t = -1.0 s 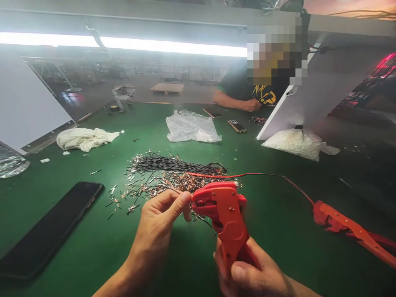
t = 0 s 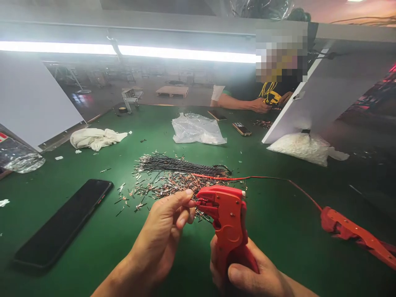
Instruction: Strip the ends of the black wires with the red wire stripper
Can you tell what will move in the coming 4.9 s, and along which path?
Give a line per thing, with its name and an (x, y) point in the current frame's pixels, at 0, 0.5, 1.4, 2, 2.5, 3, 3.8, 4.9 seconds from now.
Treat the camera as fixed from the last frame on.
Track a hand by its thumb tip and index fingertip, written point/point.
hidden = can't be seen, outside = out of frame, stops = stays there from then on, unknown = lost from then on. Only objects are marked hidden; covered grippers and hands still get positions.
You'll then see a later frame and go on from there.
red wire stripper: (231, 233) (229, 234) (231, 239) (233, 233) (228, 229) (263, 186) (232, 201) (242, 225)
black wire with metal terminal: (194, 199) (192, 200) (186, 210) (176, 193) (168, 192) (173, 195) (150, 223) (159, 243)
left hand: (194, 191)/(190, 206) (186, 191)/(186, 205) (190, 195)/(184, 219) (190, 193)/(187, 215) (187, 189)/(183, 208) (190, 193)/(191, 214) (200, 207)/(206, 205) (177, 214)/(183, 215)
right hand: (231, 275)/(218, 277) (227, 278)/(218, 276) (228, 281)/(232, 287) (236, 273)/(229, 280) (243, 265)/(223, 277) (260, 207)/(246, 209) (235, 210)/(243, 209) (260, 264)/(229, 266)

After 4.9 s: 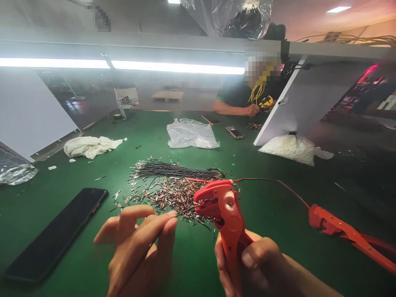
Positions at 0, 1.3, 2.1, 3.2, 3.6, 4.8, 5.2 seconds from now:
red wire stripper: (232, 226) (235, 231) (236, 213) (212, 232) stops
black wire with metal terminal: (152, 246) (154, 259) (123, 233) (217, 226) (225, 234) (166, 231) (162, 212)
left hand: (169, 218)/(174, 219) (182, 216)/(189, 222) (167, 204)/(174, 221) (213, 229)/(218, 225) (216, 249)/(222, 242) (211, 221)/(212, 232) (201, 210)/(199, 228)
right hand: (248, 262)/(219, 265) (235, 246)/(225, 279) (245, 236)/(225, 248) (229, 223)/(223, 226) (235, 226)/(232, 230) (224, 223)/(221, 233) (222, 225)/(214, 214)

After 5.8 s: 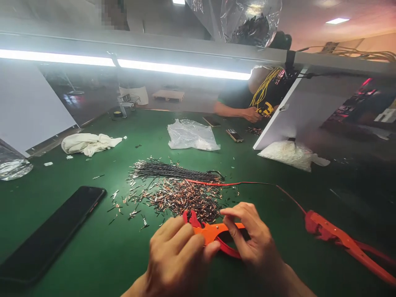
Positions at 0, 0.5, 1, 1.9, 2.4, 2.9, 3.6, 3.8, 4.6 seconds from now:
red wire stripper: (209, 233) (209, 233) (206, 234) (216, 194) (220, 196) (216, 206) (212, 222) (213, 222) (213, 215)
left hand: (208, 237)/(204, 248) (201, 228)/(208, 236) (178, 209)/(184, 211) (176, 222)/(182, 219) (198, 242)/(205, 228) (182, 223)/(190, 225) (190, 229)/(202, 229) (190, 229)/(202, 227) (188, 223)/(197, 217)
right hand: (228, 219)/(221, 217) (219, 231)/(212, 227) (220, 236)/(218, 219) (223, 237)/(205, 211) (225, 253)/(204, 211) (232, 261)/(204, 228) (229, 263)/(206, 265) (225, 260)/(211, 267) (217, 223)/(214, 261)

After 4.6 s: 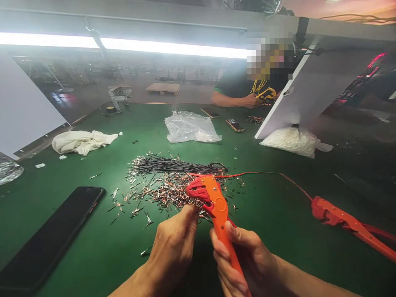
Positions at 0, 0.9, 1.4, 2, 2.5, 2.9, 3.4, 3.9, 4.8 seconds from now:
red wire stripper: (220, 209) (217, 210) (210, 218) (218, 214) (222, 218) (220, 224) (220, 229) (223, 225) (219, 226)
black wire with metal terminal: hidden (186, 219) (196, 237) (187, 218) (181, 203) stops
left hand: (194, 218)/(203, 212) (189, 218)/(190, 205) (190, 224)/(196, 225) (168, 206)/(178, 200) (165, 207)/(176, 206) (163, 205)/(175, 205) (165, 204)/(176, 208) (169, 204)/(180, 207) (167, 207)/(179, 209)
right hand: (224, 217)/(224, 257) (226, 244)/(204, 245) (223, 257)/(206, 258) (229, 254)/(209, 254) (239, 269)/(212, 259) (232, 263)/(214, 267) (226, 266)/(218, 275) (229, 261)/(225, 276) (228, 259)/(216, 276)

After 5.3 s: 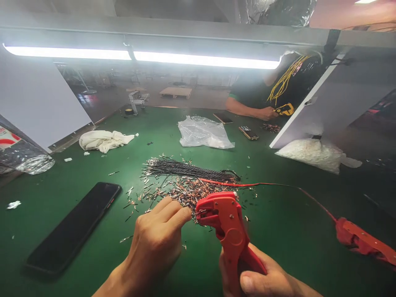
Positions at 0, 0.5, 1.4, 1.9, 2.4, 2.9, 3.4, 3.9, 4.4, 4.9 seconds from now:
red wire stripper: (235, 238) (239, 237) (239, 236) (240, 241) (240, 242) (242, 242) (240, 239) (240, 224) (241, 235) (239, 234)
left hand: (176, 211)/(189, 224) (178, 211)/(191, 222) (182, 212)/(191, 216) (180, 215)/(195, 220) (178, 212)/(194, 220) (178, 212)/(191, 223) (184, 213)/(191, 218) (178, 210)/(187, 212) stops
right hand: (246, 290)/(236, 296) (242, 277)/(239, 285) (248, 280)/(236, 295) (248, 289)/(236, 290) (250, 291)/(243, 290) (246, 288)/(247, 289) (250, 275)/(236, 294) (253, 256)/(234, 278) (254, 290)/(232, 295) (254, 292)/(231, 292)

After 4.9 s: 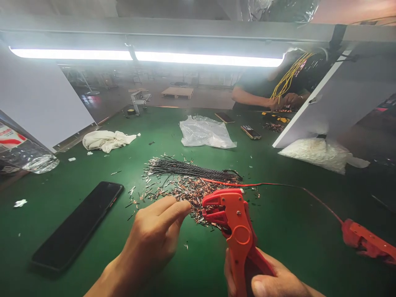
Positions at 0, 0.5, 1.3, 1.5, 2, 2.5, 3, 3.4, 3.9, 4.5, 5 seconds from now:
red wire stripper: (241, 235) (240, 240) (246, 237) (244, 232) (242, 227) (243, 223) (245, 217) (239, 223) (237, 224) (230, 222) (219, 240)
black wire with metal terminal: hidden (197, 212) hidden hidden hidden hidden (214, 247) (207, 223) (206, 223) (153, 237) (152, 232)
left hand: (180, 211)/(191, 212) (174, 211)/(192, 215) (183, 214)/(195, 218) (181, 212)/(192, 213) (181, 208)/(188, 208) (182, 207)/(188, 208) (230, 264)/(221, 229) (199, 226)/(204, 223) (208, 232)/(214, 224) (197, 224)/(209, 218) (201, 225)/(207, 217)
right hand: (256, 295)/(233, 294) outside/(236, 292) (245, 271)/outside (252, 269)/(239, 289) (255, 266)/(232, 279) (252, 265)/(231, 275) (245, 289)/(215, 245) (251, 294)/(218, 231) outside/(211, 236) (246, 274)/(222, 250) (231, 268)/(242, 278)

